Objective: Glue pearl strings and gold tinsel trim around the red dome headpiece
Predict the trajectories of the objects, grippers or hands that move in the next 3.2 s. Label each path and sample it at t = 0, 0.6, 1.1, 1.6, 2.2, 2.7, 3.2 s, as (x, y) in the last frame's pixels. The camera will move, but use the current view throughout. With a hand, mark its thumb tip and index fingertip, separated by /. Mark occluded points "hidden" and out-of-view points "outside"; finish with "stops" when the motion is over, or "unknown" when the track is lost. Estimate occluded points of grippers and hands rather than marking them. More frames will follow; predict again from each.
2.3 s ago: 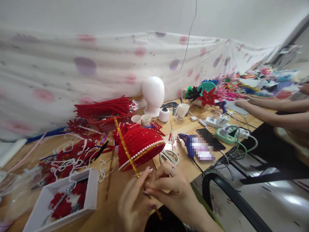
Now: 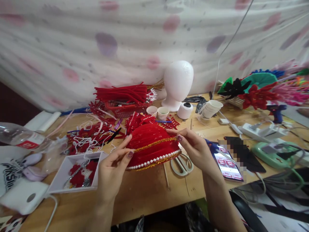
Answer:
red dome headpiece with pearl trim: (151, 147) (151, 151) (151, 147) (170, 61) (184, 42) (180, 63) (178, 69)
gold tinsel stem: (154, 144) (151, 130) (147, 126) (141, 13) (163, 11) (167, 34) (168, 41)
left hand: (131, 152)/(131, 151) (134, 137)/(133, 134) (124, 134)/(127, 132) (136, 42)/(141, 46) (162, 33)/(162, 34) (163, 55)/(162, 55) (163, 61)/(161, 61)
right hand: (176, 136)/(173, 140) (167, 129)/(170, 136) (160, 137)/(157, 137) (198, 20)/(187, 36) (202, 12)/(196, 14) (190, 42)/(186, 42) (187, 50)/(183, 52)

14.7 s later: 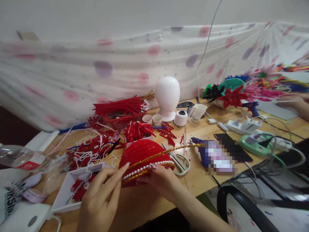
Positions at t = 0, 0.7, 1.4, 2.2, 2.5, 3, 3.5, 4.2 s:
red dome headpiece with pearl trim: (145, 161) (146, 158) (143, 154) (146, 152) stops
gold tinsel stem: (162, 153) (153, 161) (153, 162) (153, 163) (154, 165) (153, 166) (155, 167) (150, 161)
left hand: (118, 178)/(129, 163) (112, 185)/(125, 178) (144, 172)/(148, 166) (140, 171)/(141, 167) (142, 171)/(139, 170) (144, 172)/(147, 165) (147, 172)/(151, 168) (140, 171)/(140, 165)
right hand: (149, 166)/(143, 155) (152, 156)/(147, 145) (177, 176)/(176, 177) (172, 159)/(166, 156) (172, 160)/(168, 158) (166, 164)/(161, 159) (161, 165)/(158, 164) (162, 161)/(161, 158)

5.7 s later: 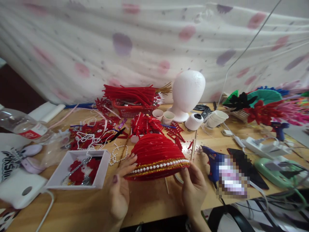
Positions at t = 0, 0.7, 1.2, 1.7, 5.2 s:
red dome headpiece with pearl trim: (156, 157) (162, 165) (157, 159) (157, 160) (151, 163)
gold tinsel stem: (155, 163) (157, 141) (90, 103) (73, 118) (104, 205)
blue hot glue gun: (213, 162) (213, 162) (213, 162) hidden (221, 190)
left hand: (116, 174)/(136, 167) (136, 158)/(134, 163) (138, 150)/(125, 153) (142, 155)/(125, 157) (124, 167)/(120, 179)
right hand: (183, 165)/(183, 161) (186, 166)/(193, 153) (182, 159)/(180, 152) unknown

